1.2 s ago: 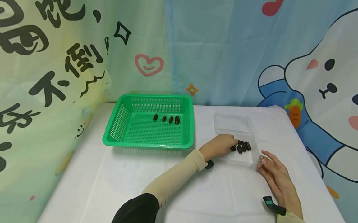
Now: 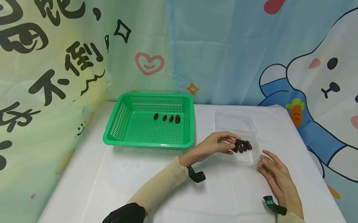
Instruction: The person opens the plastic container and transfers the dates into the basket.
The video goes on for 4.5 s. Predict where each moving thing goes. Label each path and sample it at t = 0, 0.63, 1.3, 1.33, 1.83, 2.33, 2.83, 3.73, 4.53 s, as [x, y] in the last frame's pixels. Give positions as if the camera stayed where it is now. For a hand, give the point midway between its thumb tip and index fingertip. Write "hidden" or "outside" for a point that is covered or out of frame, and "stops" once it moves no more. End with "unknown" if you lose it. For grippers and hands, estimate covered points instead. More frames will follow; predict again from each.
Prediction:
dark brown date: [235, 147] [220, 130] [199, 125] [198, 125] [186, 124] [177, 123] [175, 128] [176, 128] [180, 128]
left hand: [239, 142] [223, 128] [204, 123] [203, 123] [192, 121] [182, 121] [181, 125] [183, 125] [181, 110]

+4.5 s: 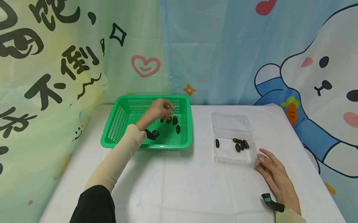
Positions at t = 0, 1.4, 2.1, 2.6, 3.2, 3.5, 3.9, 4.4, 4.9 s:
dark brown date: [238, 147] [238, 147] [238, 147] [238, 147] [240, 150] [240, 150] [241, 149] [242, 145] [221, 131]
left hand: [178, 111] [224, 131] [242, 145] [243, 147] [241, 149] [241, 148] [242, 148] [243, 144] [224, 133]

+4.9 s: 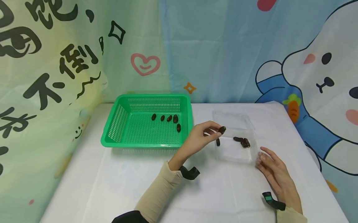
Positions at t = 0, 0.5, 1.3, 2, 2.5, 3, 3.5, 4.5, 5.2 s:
dark brown date: [222, 130] [187, 121] [162, 112] [166, 124] stops
left hand: [225, 132] [192, 122] [166, 114] [171, 125] [172, 128] [171, 129] [182, 121] [249, 142] [249, 145]

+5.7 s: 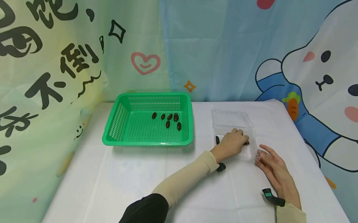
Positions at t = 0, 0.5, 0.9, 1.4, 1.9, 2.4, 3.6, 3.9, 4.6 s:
dark brown date: hidden hidden hidden hidden [233, 141] [234, 139] [188, 112] [176, 111] [163, 116]
left hand: [247, 142] [241, 138] [237, 139] [234, 140] [235, 141] [237, 141] [193, 111] [181, 109] [168, 114]

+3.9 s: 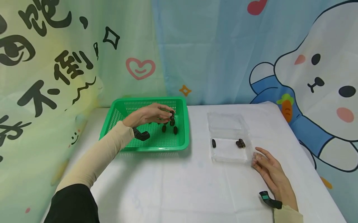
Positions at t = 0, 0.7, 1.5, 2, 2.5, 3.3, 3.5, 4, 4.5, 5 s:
dark brown date: [172, 115] [159, 120] [158, 130] [158, 130] [154, 130] stops
left hand: [177, 113] [164, 118] [164, 128] [164, 129] [161, 127] [160, 113] [164, 113] [187, 123] [217, 138] [234, 146]

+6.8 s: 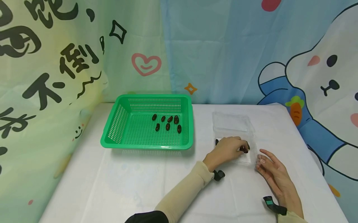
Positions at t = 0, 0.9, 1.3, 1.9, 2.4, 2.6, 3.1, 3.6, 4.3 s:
dark brown date: [244, 149] [233, 143] [219, 139] [196, 134] [175, 130] [168, 126] [158, 124] [152, 124] [151, 126]
left hand: [248, 150] [236, 142] [223, 139] [200, 134] [179, 129] [172, 125] [163, 123] [159, 123] [158, 126]

